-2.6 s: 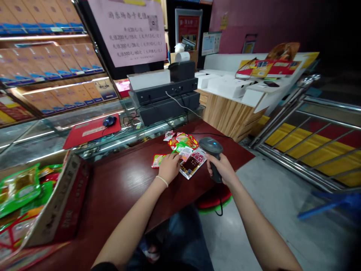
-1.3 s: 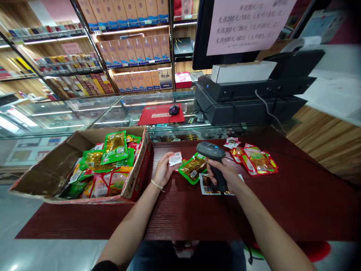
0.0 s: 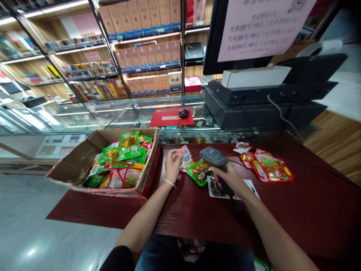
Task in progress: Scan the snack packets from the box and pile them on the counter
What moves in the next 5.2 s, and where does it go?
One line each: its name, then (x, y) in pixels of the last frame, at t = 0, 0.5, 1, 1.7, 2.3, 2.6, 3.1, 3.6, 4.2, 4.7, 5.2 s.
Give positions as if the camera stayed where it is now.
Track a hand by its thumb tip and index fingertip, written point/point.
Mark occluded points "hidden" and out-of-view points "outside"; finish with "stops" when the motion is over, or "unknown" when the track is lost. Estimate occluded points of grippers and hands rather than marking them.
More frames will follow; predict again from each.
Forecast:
dark grey handheld barcode scanner: (217, 163) (216, 159) (224, 157) (238, 159) (233, 163) (232, 163) (222, 169) (225, 167) (198, 159) (181, 160) (212, 156)
small white snack packet: (184, 155) (147, 139) (126, 147) stops
green snack packet: (200, 172) (200, 172) (200, 172) (208, 167) (185, 148) (181, 148) (178, 150) (179, 149) (121, 132) (107, 154) (107, 154)
left hand: (182, 154)/(179, 151) (137, 139)/(138, 130) (149, 145)/(152, 138) (204, 171)/(198, 163) (189, 154)/(186, 149) (191, 155)/(186, 150) (188, 153)/(185, 151) (187, 151)/(184, 149) (116, 141)/(115, 135) (94, 154)/(95, 149) (168, 156)/(169, 147)
right hand: (209, 167)/(215, 169) (206, 162)/(213, 170) (215, 159)/(219, 163) (231, 159)/(236, 168) (226, 165)/(231, 172) (225, 166)/(230, 171) (217, 176)/(219, 171) (217, 173)/(221, 172) (188, 166)/(196, 168) (173, 166)/(181, 170) (204, 160)/(206, 164)

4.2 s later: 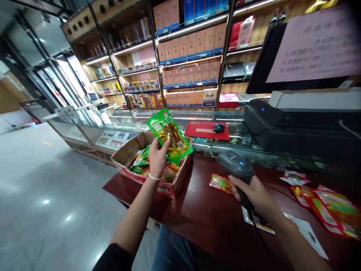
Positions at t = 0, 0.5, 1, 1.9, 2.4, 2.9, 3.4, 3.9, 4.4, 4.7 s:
dark grey handheld barcode scanner: (239, 172) (220, 169) (254, 175) (268, 181) (266, 181) (256, 185) (268, 181) (278, 173) (223, 161) (245, 174)
green snack packet: (170, 135) (152, 151) stops
red-edged snack packet: (222, 184) (222, 184) (222, 184) (220, 185) (220, 170) (217, 169) (218, 169) (213, 147) (165, 155) (165, 155)
left hand: (170, 141)/(167, 137) (148, 148)/(148, 145) (208, 163)/(210, 155) (225, 190)/(219, 179) (223, 172)/(218, 169) (221, 171)/(216, 168) (221, 168)/(217, 164) (209, 150)/(206, 140) (162, 151)/(164, 145) (186, 160)/(189, 153)
right hand: (228, 176)/(235, 182) (211, 173)/(217, 180) (244, 177)/(246, 182) (260, 182)/(263, 190) (257, 182)/(263, 184) (247, 189)/(253, 193) (261, 181)/(266, 186) (264, 172)/(269, 183) (216, 163)/(221, 167) (236, 174)/(240, 178)

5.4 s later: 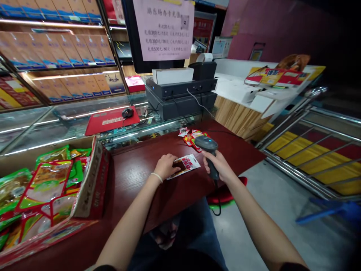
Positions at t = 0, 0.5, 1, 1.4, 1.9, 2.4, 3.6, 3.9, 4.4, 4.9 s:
dark grey handheld barcode scanner: (208, 150) (189, 141) (169, 145) (169, 145) (172, 141) (153, 144) (218, 139) (230, 138) (222, 139) (185, 139)
white packet with dark snack: (183, 165) (156, 147) (140, 144) (141, 146) (142, 144) (49, 150) (57, 177) stops
red-edged snack packet: (196, 138) (196, 138) (196, 138) (196, 138) (196, 138) (196, 138) (196, 138) (205, 139) (197, 143) (155, 153)
left hand: (179, 168)/(178, 160) (156, 150)/(156, 147) (142, 148)/(140, 148) (142, 148)/(140, 147) (140, 146)/(140, 145) (25, 161)/(7, 152) (188, 141)/(190, 138) (207, 145)/(208, 139) (192, 147)/(193, 146) (150, 157)/(153, 153)
right hand: (202, 151)/(205, 154) (183, 143)/(187, 145) (165, 148)/(169, 147) (165, 150)/(169, 151) (166, 143)/(172, 146) (143, 151)/(153, 154) (213, 140)/(216, 144) (225, 138)/(226, 143) (218, 139)/(219, 144) (180, 140)/(184, 145)

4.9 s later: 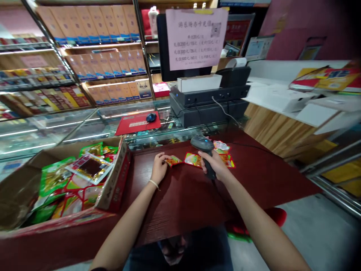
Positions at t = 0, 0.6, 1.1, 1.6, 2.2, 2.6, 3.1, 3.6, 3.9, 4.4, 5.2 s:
dark grey handheld barcode scanner: (205, 151) (190, 150) (189, 151) (189, 151) (188, 153) (188, 153) (179, 163) (182, 156) (186, 153) (163, 158) (202, 153)
red-edged snack packet: (172, 160) (162, 155) (161, 156) (163, 161) (166, 166) (154, 154) (151, 154) (153, 154) (152, 146) (81, 158) (88, 164)
left hand: (167, 163)/(170, 159) (156, 157)/(158, 157) (154, 161)/(155, 157) unknown
right hand: (199, 152)/(203, 157) (185, 152)/(189, 160) (185, 153)/(188, 161) (184, 153)/(188, 162) (183, 155)/(186, 161) (182, 156)/(187, 160) (175, 171)/(177, 166) (177, 162)/(182, 161) (178, 158)/(185, 162) (153, 163)/(164, 165) (196, 156)/(200, 159)

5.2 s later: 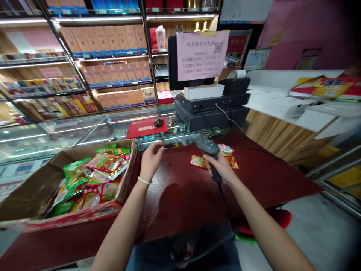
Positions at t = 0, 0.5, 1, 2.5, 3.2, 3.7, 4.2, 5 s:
dark grey handheld barcode scanner: (210, 153) (228, 153) (230, 154) (190, 158) (194, 154) (198, 152) (171, 151) (209, 156)
red-edged snack packet: (199, 162) (205, 161) (206, 162) (167, 153) (168, 154) (165, 143) (97, 158) (92, 196)
left hand: (164, 148)/(164, 143) (197, 159)/(196, 154) (205, 169)/(199, 158) (167, 155)/(165, 153) (167, 154)/(165, 153) (160, 147)/(158, 149) (77, 163)/(73, 158) (173, 156)/(175, 151)
right hand: (204, 155)/(208, 158) (224, 152)/(226, 161) (225, 154)/(227, 162) (184, 164)/(189, 164) (188, 158)/(192, 160) (192, 156)/(195, 162) (164, 157)/(170, 160) (203, 158)/(206, 164)

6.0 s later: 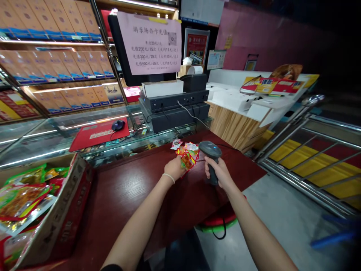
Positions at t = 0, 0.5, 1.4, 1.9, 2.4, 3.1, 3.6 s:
dark grey handheld barcode scanner: (211, 156) (162, 153) (155, 163) (148, 160) (116, 171) (174, 150) (210, 142)
red-edged snack packet: (187, 158) (138, 164) (137, 162) (121, 152) (48, 188) stops
left hand: (186, 167)/(182, 160) (133, 166)/(133, 164) (133, 168)/(130, 162) (107, 161)/(105, 159) outside (131, 157)/(134, 153) (183, 151)/(184, 148)
right hand: (205, 157)/(208, 164) (157, 156)/(162, 160) (148, 170)/(155, 172) (140, 167)/(148, 172) (105, 179)/(118, 182) (168, 152)/(171, 158) (204, 143)/(205, 149)

